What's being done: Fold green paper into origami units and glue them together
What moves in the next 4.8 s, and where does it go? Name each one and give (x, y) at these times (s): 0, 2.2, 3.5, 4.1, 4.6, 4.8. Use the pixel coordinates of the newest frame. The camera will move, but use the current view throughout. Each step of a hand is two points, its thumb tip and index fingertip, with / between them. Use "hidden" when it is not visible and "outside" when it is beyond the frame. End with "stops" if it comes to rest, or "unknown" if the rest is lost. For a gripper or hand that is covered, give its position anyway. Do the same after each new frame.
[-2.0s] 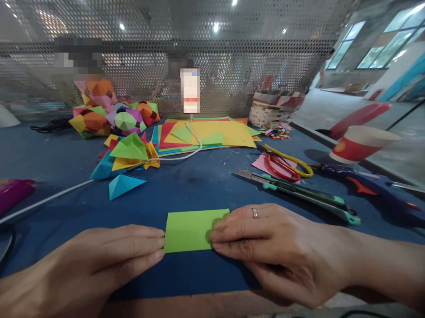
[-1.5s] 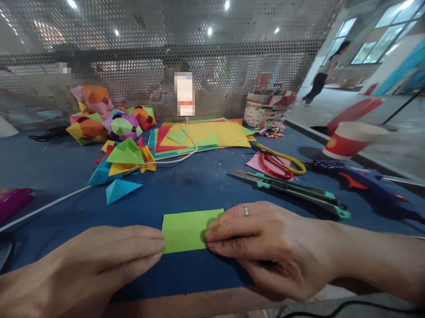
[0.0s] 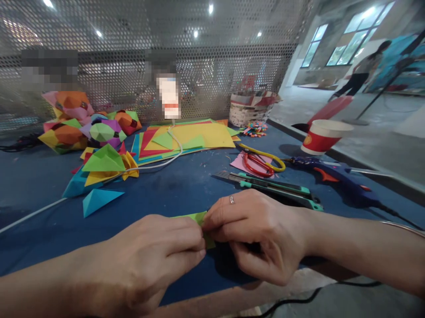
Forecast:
green origami paper: (196, 225) (180, 235) (174, 236) (161, 230) (168, 224) (173, 219)
left hand: (194, 257)/(204, 274) (123, 281)/(156, 263) (157, 200)/(171, 203) (154, 210)/(160, 215) (150, 223)/(168, 210) (148, 211)/(160, 216)
right hand: (233, 245)/(219, 258) (233, 245)/(220, 259) (171, 257)/(182, 221) (185, 205)/(173, 222) (182, 206)/(174, 213) (186, 205)/(173, 201)

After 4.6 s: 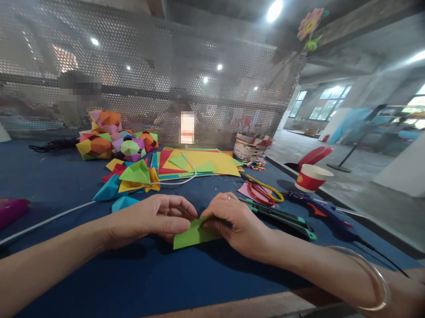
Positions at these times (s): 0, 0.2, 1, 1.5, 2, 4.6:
left hand: (195, 225)/(196, 221) (195, 215)/(191, 225) (197, 213)/(196, 213) (197, 228)/(197, 215) (192, 226)/(195, 214) (188, 262)/(198, 272)
right hand: (205, 220)/(200, 225) (208, 220)/(200, 214) (220, 215)/(199, 208) (220, 216)/(198, 214) (211, 237)/(200, 243) (200, 247)/(215, 248)

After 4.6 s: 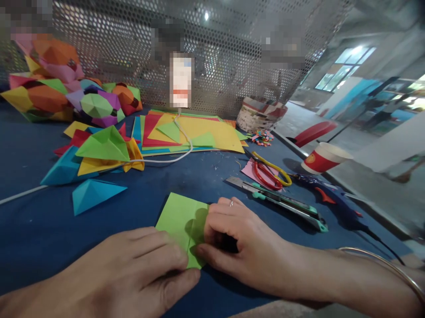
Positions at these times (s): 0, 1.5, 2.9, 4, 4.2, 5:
green origami paper: (183, 228) (182, 242) (189, 244) (187, 242) stops
left hand: (182, 284)/(195, 283) (137, 240)/(196, 232) (176, 245)/(171, 264) (175, 244)/(155, 248) (173, 243)/(153, 245) (158, 224)/(144, 224)
right hand: (196, 247)/(216, 251) (212, 242)/(215, 241) (216, 305)/(190, 308) (213, 303)/(180, 310) (215, 299)/(179, 310) (216, 298)/(178, 310)

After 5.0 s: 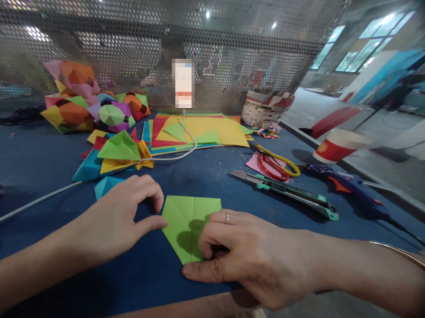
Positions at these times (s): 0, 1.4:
left hand: (166, 212)/(155, 213) (164, 269)/(185, 267)
right hand: (218, 273)/(185, 281) (197, 244)/(198, 236)

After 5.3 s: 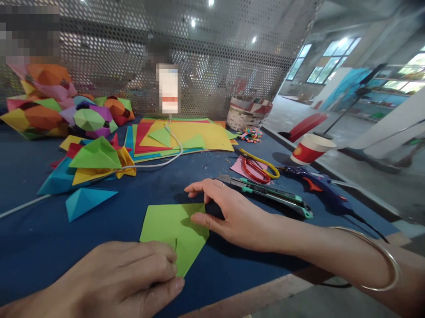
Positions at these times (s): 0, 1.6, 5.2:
green origami paper: (175, 235) (174, 222) (187, 230)
left hand: (175, 272)/(173, 285) (144, 276)/(166, 272) (176, 276)/(195, 267)
right hand: (191, 217)/(185, 195) (218, 211)/(187, 213) (190, 255)/(197, 231)

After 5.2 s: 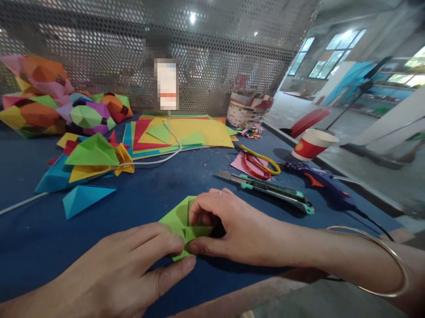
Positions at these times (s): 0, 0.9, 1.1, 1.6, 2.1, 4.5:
right hand: (188, 252)/(195, 228) (192, 255)/(191, 214) (209, 233)/(193, 209) (196, 203)/(194, 187) (205, 207)/(191, 192) (183, 232)/(198, 229)

